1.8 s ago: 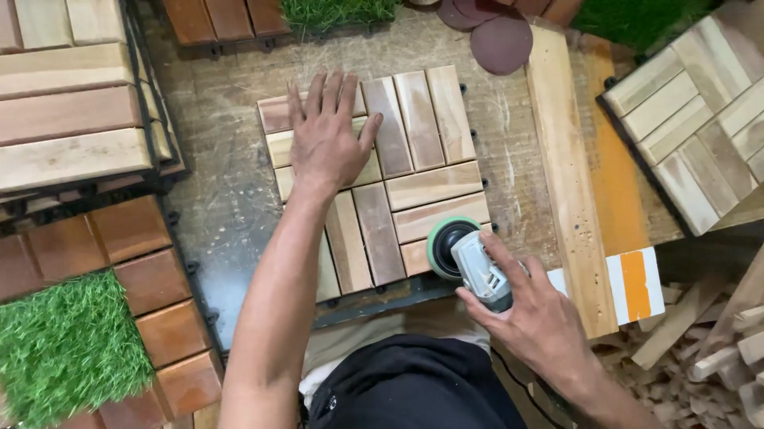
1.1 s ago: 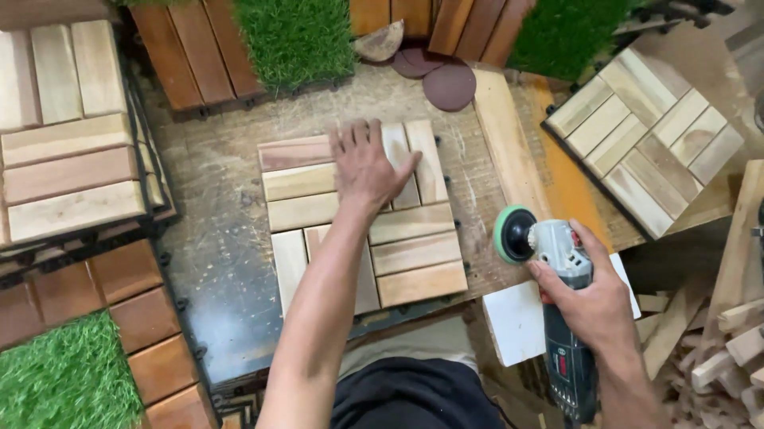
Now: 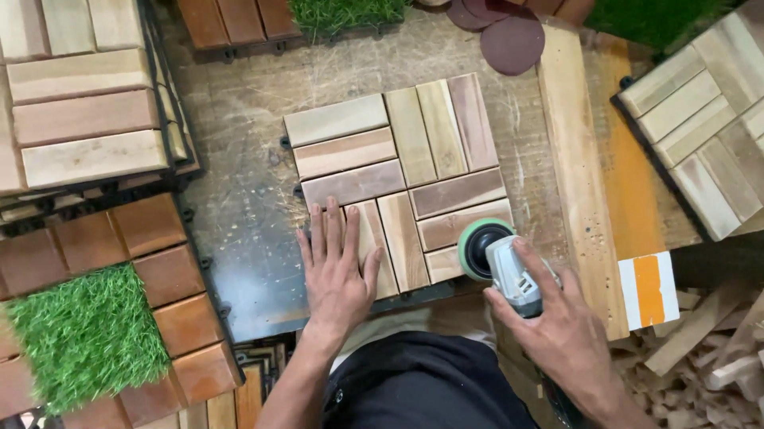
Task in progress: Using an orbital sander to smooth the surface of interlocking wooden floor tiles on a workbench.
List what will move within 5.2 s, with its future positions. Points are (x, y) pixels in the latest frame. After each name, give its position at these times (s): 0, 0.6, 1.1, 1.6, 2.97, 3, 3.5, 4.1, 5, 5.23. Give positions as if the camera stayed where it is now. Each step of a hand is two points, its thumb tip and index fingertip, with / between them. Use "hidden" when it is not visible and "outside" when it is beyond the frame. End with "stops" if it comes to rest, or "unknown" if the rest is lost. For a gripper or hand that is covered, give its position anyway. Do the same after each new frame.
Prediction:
electric sander with green pad: (517, 284) (515, 273) (476, 257) (550, 215) (445, 208) (442, 209) (534, 190) (473, 205) (485, 234) (546, 223)
right hand: (490, 297)/(517, 239) (488, 287)/(519, 226) (448, 279)/(474, 213) (520, 212)/(556, 160) (422, 229)/(444, 162) (417, 232)/(437, 164) (504, 188)/(540, 137) (448, 221)/(475, 159) (461, 254)/(488, 188) (513, 229)/(550, 176)

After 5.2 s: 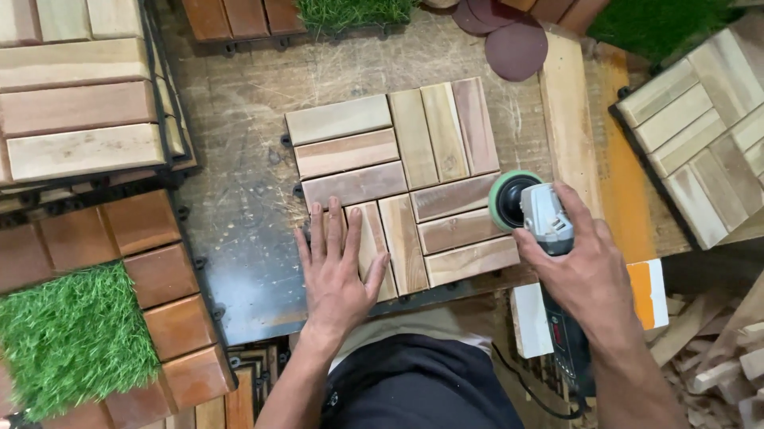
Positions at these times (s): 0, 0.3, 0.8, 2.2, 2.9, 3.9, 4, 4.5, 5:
electric sander with green pad: (550, 230) (494, 244) (540, 225) (463, 296) (495, 269) (453, 204) (444, 202) (530, 175) (455, 152)
left hand: (389, 254)/(356, 210) (389, 254)/(358, 209) (388, 255)/(356, 210) (380, 211)/(356, 166) (381, 211)/(356, 166) (379, 195)/(362, 152) (378, 195)/(359, 151) (378, 192)/(358, 148) (384, 192)/(354, 151)
right hand: (518, 235)/(554, 183) (469, 261)/(501, 197) (510, 231)/(549, 178) (440, 321)/(462, 257) (468, 290)/(504, 223) (425, 220)/(453, 159) (419, 220)/(444, 161) (497, 175)/(536, 128) (425, 166)/(455, 109)

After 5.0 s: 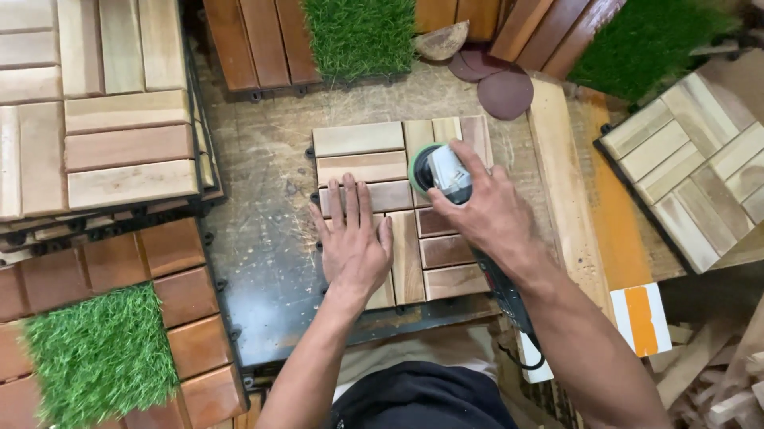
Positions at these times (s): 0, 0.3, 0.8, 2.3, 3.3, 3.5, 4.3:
electric sander with green pad: (454, 184) (432, 138) (459, 158) (484, 191) (505, 204) (503, 158) (477, 218)
right hand: (428, 195)/(453, 146) (404, 148)/(429, 102) (435, 173)/(455, 123) (461, 204)/(478, 154) (485, 216)/(503, 168) (478, 174)/(501, 127) (457, 237)/(471, 182)

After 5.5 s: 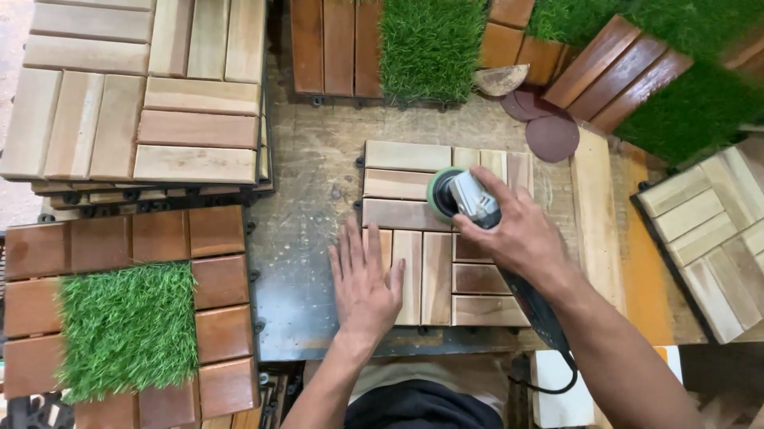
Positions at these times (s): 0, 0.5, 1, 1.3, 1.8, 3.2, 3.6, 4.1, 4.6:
electric sander with green pad: (479, 207) (449, 183) (413, 183) (410, 153) (437, 179) (558, 200) (532, 234) (416, 227) (518, 220)
left hand: (404, 261)/(372, 223) (394, 259)/(366, 225) (378, 260)/(357, 230) (378, 259)/(358, 231) (380, 261)/(363, 232) (384, 260)/(365, 232) (385, 262)/(365, 232) (365, 269)/(332, 238) (402, 266)/(367, 231)
right hand: (456, 225)/(472, 175) (426, 207)/(445, 154) (393, 205)/(408, 153) (386, 169)/(402, 115) (413, 197)/(436, 153) (529, 200)/(572, 164) (503, 242)/(542, 201) (398, 245)/(424, 188) (491, 232)/(527, 189)

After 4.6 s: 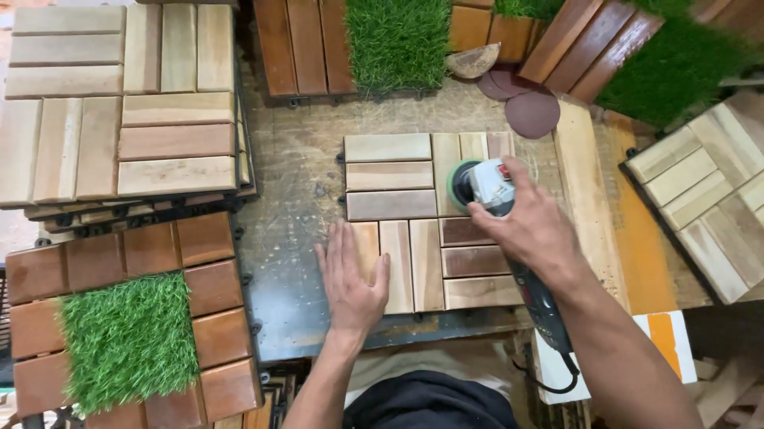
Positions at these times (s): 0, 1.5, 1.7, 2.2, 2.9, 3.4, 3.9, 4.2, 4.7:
electric sander with green pad: (497, 197) (403, 299) (385, 283) (396, 278) (471, 207) (510, 265) (516, 195) (494, 243) (524, 174)
left hand: (389, 255)/(350, 224) (360, 169)/(351, 136) (346, 161)/(343, 135) (328, 157)/(338, 135) (362, 175)/(344, 145) (361, 174)/(347, 150) (360, 172)/(350, 149) (368, 172)/(353, 139) (373, 171)/(353, 134)
right hand: (470, 211)/(503, 164) (395, 333)/(395, 257) (380, 315)/(376, 244) (388, 312)/(388, 237) (452, 231)/(473, 174) (499, 286)/(508, 227) (491, 204)/(518, 154) (477, 264)/(494, 201) (497, 183)/(526, 139)

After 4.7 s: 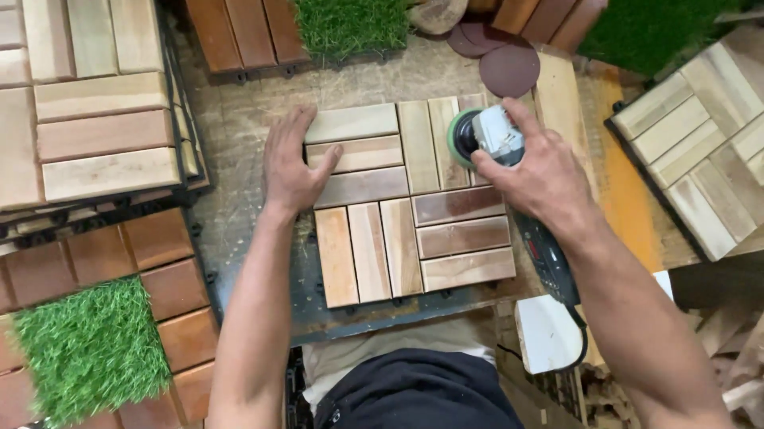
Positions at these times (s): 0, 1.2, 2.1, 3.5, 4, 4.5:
electric sander with green pad: (503, 145) (490, 195) (534, 193) (497, 296) (482, 302) (540, 221)
left hand: (341, 150)/(315, 110) (332, 165)/(301, 130) (328, 162)/(302, 129) stops
right hand: (472, 158)/(504, 105) (464, 213)/(498, 159) (506, 194)/(546, 147) (477, 323)/(505, 252) (459, 330)/(487, 258) (513, 226)/(552, 176)

